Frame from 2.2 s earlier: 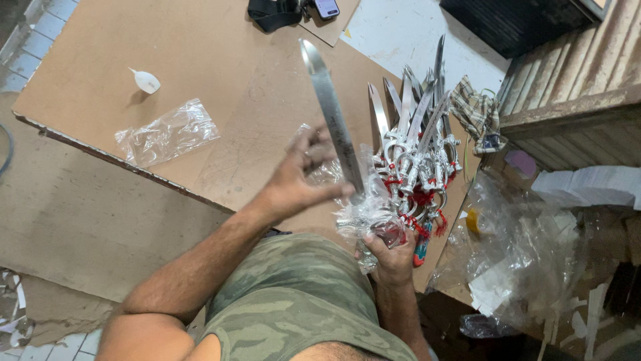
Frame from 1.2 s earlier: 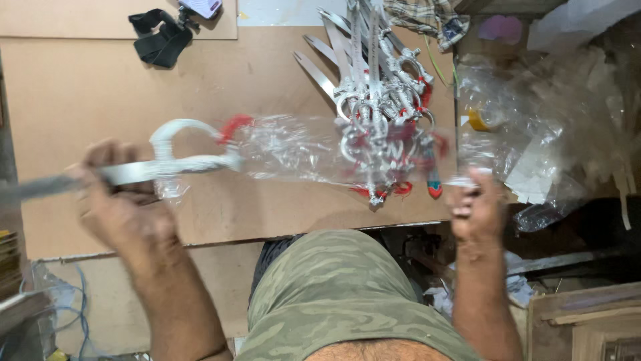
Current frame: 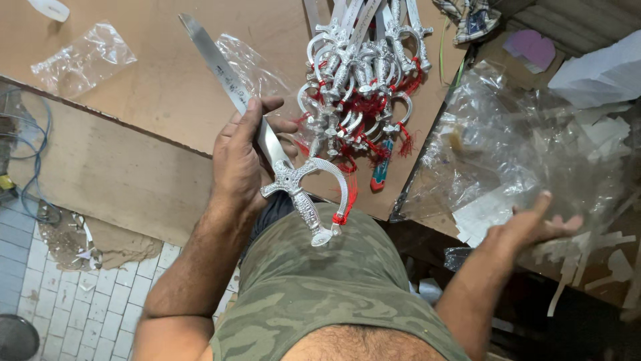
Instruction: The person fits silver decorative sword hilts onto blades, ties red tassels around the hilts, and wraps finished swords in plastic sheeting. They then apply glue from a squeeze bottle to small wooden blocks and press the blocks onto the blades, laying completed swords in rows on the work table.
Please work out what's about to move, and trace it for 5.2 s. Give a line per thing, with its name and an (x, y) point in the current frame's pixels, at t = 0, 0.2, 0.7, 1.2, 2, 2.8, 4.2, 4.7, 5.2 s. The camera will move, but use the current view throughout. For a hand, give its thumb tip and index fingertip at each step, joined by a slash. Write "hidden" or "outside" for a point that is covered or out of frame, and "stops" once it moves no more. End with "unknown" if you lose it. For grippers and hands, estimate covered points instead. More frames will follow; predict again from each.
short sword with silver hilt and red tassel: (260, 130) (281, 136) (311, 163) (275, 116) (354, 13) stops
long clear plastic sleeve: (255, 75) (255, 75) (255, 75) (255, 75) (228, 63) (240, 106) hidden hidden hidden
small clear plastic bag: (84, 60) (84, 60) (84, 60) (84, 60) (130, 64) (275, 155) hidden hidden hidden
bunch of clear plastic wrappers: (511, 150) (511, 150) (511, 150) (511, 150) (511, 150) (511, 150) (526, 153) (513, 154) (415, 133)
left hand: (249, 103)/(277, 103) (276, 109)/(304, 107) (300, 131)/(326, 132) (257, 96)/(287, 96) (144, 63)/(150, 61) (275, 138)/(266, 122) (331, 173)/(332, 167) (325, 164)/(325, 153) (411, 130)/(413, 115)
right hand: (549, 195)/(577, 209) (420, 215)/(423, 184) (361, 234)/(357, 231) (342, 187)/(338, 173) (253, 105)/(240, 81) (279, 148)/(281, 133) (498, 162)/(550, 153) (533, 162)/(544, 156) (401, 160)/(424, 151)

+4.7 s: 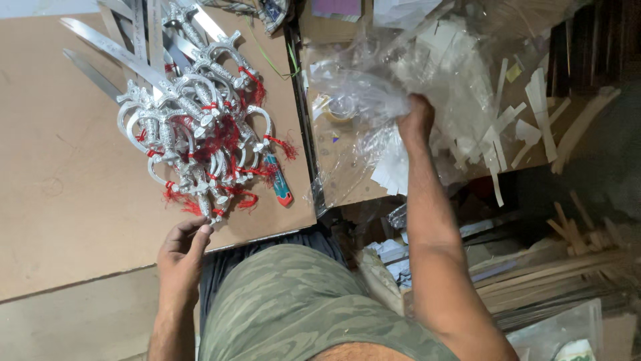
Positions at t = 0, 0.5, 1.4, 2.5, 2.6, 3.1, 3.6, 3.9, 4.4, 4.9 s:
bunch of clear plastic wrappers: (376, 105) (265, 149) (201, 180) (166, 135) (136, 162) (108, 237) (230, 225) (264, 215) (227, 216) (230, 324)
left hand: (207, 226)/(204, 214) (264, 147)/(261, 130) (186, 176)/(176, 161) (182, 190)/(146, 168) (171, 202)/(135, 184) (129, 256)/(102, 246) (211, 233)/(204, 224) (217, 197)/(221, 183) (219, 242)/(222, 221) (221, 280)/(241, 265)
right hand: (399, 100)/(404, 91) (271, 181)/(287, 159) (401, 106)/(441, 86) (443, 87)/(469, 64) (445, 78)/(463, 70) (332, 66)/(332, 51) (243, 214)/(240, 204) (298, 209)/(332, 122) (260, 264)/(265, 248) (243, 340)/(272, 313)

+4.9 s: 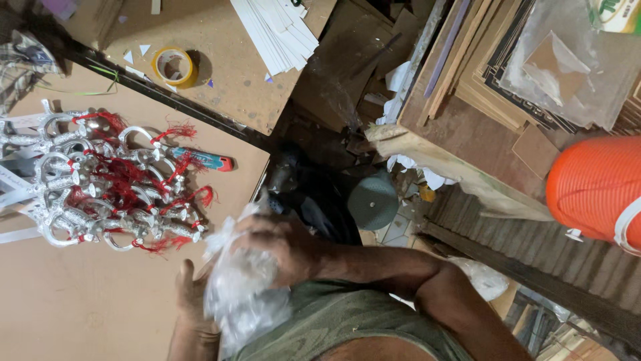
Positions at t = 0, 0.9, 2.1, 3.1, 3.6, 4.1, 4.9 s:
bunch of clear plastic wrappers: (245, 281) (229, 270) hidden (463, 296) stops
left hand: (201, 261)/(233, 238) (203, 221)/(235, 202) (227, 259)/(226, 256) outside outside outside outside
right hand: (243, 280)/(236, 242) (231, 311)/(197, 249) outside (269, 286)/(257, 275) outside outside unknown

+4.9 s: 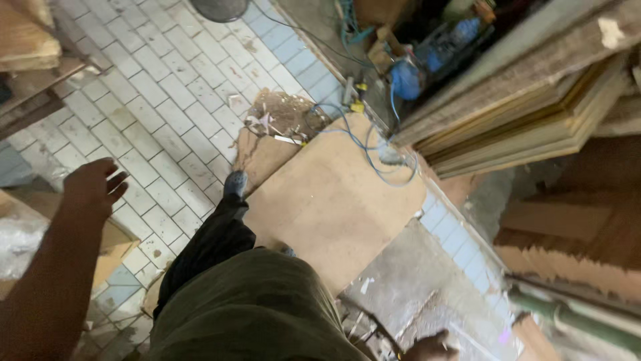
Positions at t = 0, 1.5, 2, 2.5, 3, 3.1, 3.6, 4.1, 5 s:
left hand: (107, 160)/(110, 159) outside outside outside outside outside outside outside outside

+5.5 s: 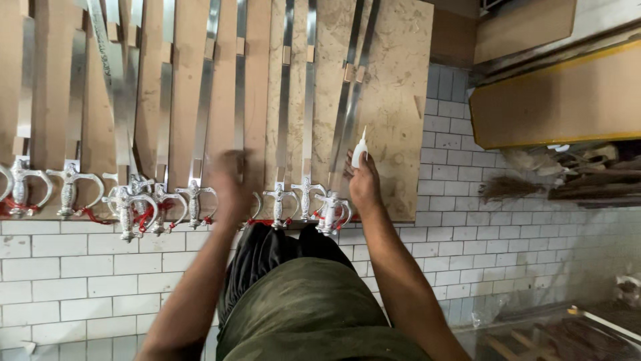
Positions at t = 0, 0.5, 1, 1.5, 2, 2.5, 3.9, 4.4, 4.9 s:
white glue squeeze bottle: (360, 152) (364, 167) (475, 194) (454, 266) (356, 316) (386, 329) (330, 329) (356, 300) (385, 262)
long sword with silver hilt and wooden blocks: (354, 100) (343, 113) (313, 134) (278, 266) (205, 309) (214, 307) (232, 297) (231, 295) (234, 268)
left hand: (250, 164)/(237, 149) (346, 125)/(334, 116) (317, 159)/(323, 158) (263, 285)/(251, 270) (195, 326)/(188, 300) (185, 327)/(180, 308) (216, 313)/(221, 314) (212, 313)/(209, 325) (215, 284)/(213, 311)
right hand: (364, 156)/(358, 149) (373, 169)/(356, 159) (474, 202)/(474, 185) (439, 280)/(460, 248) (339, 313)/(359, 292) (365, 322)/(388, 306) (320, 320)/(333, 325) (337, 297)/(359, 291) (376, 270)/(390, 249)

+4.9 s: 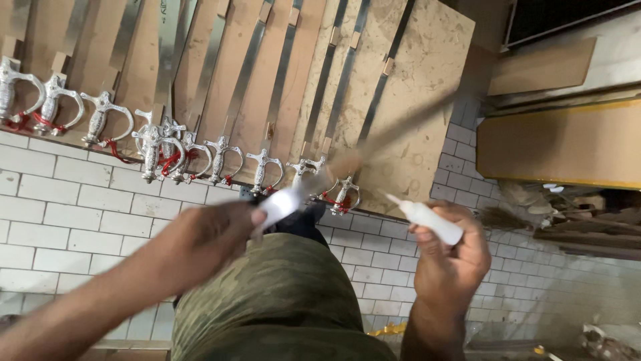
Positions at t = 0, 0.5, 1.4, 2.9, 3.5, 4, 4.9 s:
white glue squeeze bottle: (431, 223) (449, 234) (380, 242) (481, 232) (573, 246) (565, 263) (594, 253)
long sword with silver hilt and wooden blocks: (285, 203) (334, 119) (397, 174) (513, 150) (552, 149) (432, 104) (512, 115)
long sword with silver hilt and wooden blocks: (378, 92) (378, 92) (378, 92) (378, 92) (378, 92) (378, 92) (394, 190)
left hand: (264, 215)/(252, 244) (324, 162)/(335, 165) (274, 285)/(296, 247) (341, 271)/(349, 222) (424, 233)/(417, 204) (393, 165)/(380, 158) (390, 196)/(367, 199)
right hand: (422, 229)/(437, 212) (455, 252)/(458, 226) (367, 256)/(400, 203) (473, 243)/(506, 199) (576, 257)/(588, 229) (576, 269)/(577, 251) (602, 266)/(608, 239)

